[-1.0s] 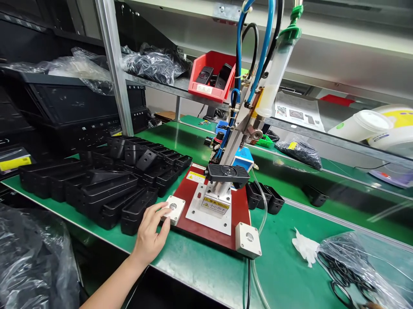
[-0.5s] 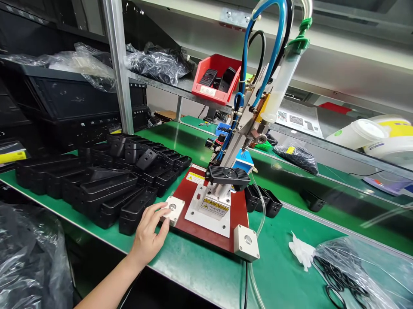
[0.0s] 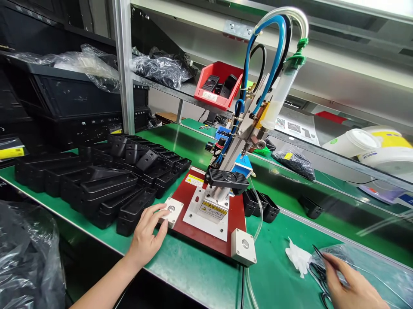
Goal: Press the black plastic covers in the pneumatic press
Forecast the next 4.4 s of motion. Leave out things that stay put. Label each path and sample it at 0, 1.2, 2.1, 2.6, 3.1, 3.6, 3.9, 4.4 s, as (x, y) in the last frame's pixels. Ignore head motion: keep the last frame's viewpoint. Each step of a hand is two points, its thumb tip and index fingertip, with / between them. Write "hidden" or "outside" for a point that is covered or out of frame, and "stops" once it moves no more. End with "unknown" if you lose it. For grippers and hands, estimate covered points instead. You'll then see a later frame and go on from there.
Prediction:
thin black ring: (319, 253) hidden hidden (229, 177) stops
left hand: (164, 220)/(169, 212) (163, 220)/(169, 213) (173, 223)/(177, 213) (174, 219)/(176, 208) stops
right hand: (326, 261)/(322, 256) (217, 188)/(223, 171) (240, 258)/(244, 244) (271, 248)/(272, 241) (264, 248)/(262, 249) stops

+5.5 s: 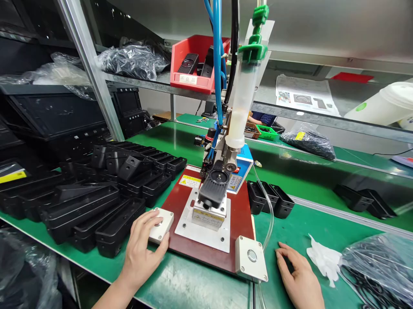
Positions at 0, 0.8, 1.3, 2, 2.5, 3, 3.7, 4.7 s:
left hand: (164, 230)/(164, 219) (164, 230)/(164, 220) (165, 229)/(163, 219) (164, 230)/(164, 219) (164, 230)/(164, 219) (164, 230)/(164, 219) (164, 230)/(164, 219) (191, 193)/(182, 168)

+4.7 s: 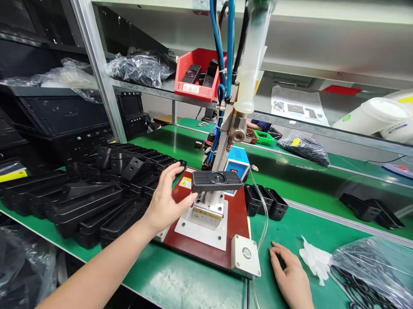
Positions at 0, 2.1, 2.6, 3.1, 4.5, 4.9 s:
black hollow plastic shell: hidden hidden hidden hidden (222, 304) (204, 266)

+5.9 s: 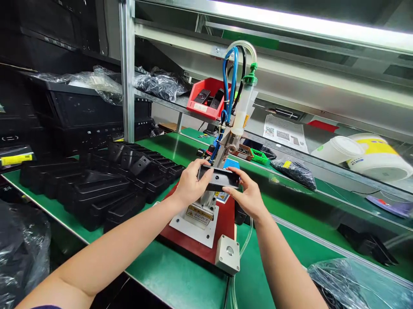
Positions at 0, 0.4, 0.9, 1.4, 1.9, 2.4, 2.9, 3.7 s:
black ribbed plastic cover: (218, 188) (216, 187) (215, 188) (215, 188) (217, 185) (216, 186) (221, 185) (209, 245)
black hollow plastic shell: (218, 178) (216, 177) (215, 178) (215, 178) (218, 177) (217, 177) (222, 174) (211, 238)
left hand: (210, 169)/(210, 168) (206, 169)/(209, 169) (204, 174)/(207, 178) (201, 170)/(205, 177) (210, 170)/(213, 167) (208, 172)/(212, 174) (211, 174)/(210, 171) (201, 252)/(209, 234)
right hand: (224, 186)/(228, 169) (229, 173)/(223, 172) (229, 175)/(220, 174) (230, 177)/(222, 175) (226, 171)/(218, 169) (225, 172)/(217, 170) (243, 170)/(236, 177) (215, 247)/(212, 231)

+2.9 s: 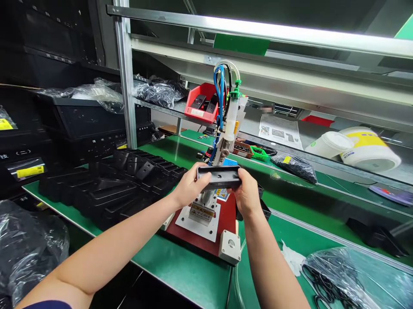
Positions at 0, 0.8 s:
black ribbed plastic cover: (219, 185) (211, 239)
black hollow plastic shell: (219, 175) (211, 231)
left hand: (209, 176)/(209, 172) (204, 244)/(210, 229)
right hand: (237, 170)/(232, 177) (215, 239)/(212, 225)

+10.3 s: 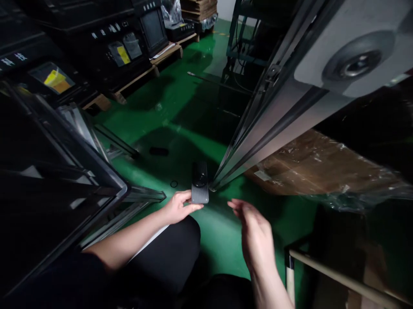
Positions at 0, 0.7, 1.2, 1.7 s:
black ribbed plastic cover: (200, 183) (253, 228) (249, 228) (227, 220)
thin black ring: (174, 184) (174, 184) (178, 185) (240, 207)
left hand: (201, 206)/(201, 204) (187, 192)/(184, 192) (183, 184)/(180, 183) (217, 221)/(222, 221)
right hand: (243, 200)/(234, 199) (269, 207)/(249, 209) (264, 206)/(241, 208) (245, 200)/(222, 206)

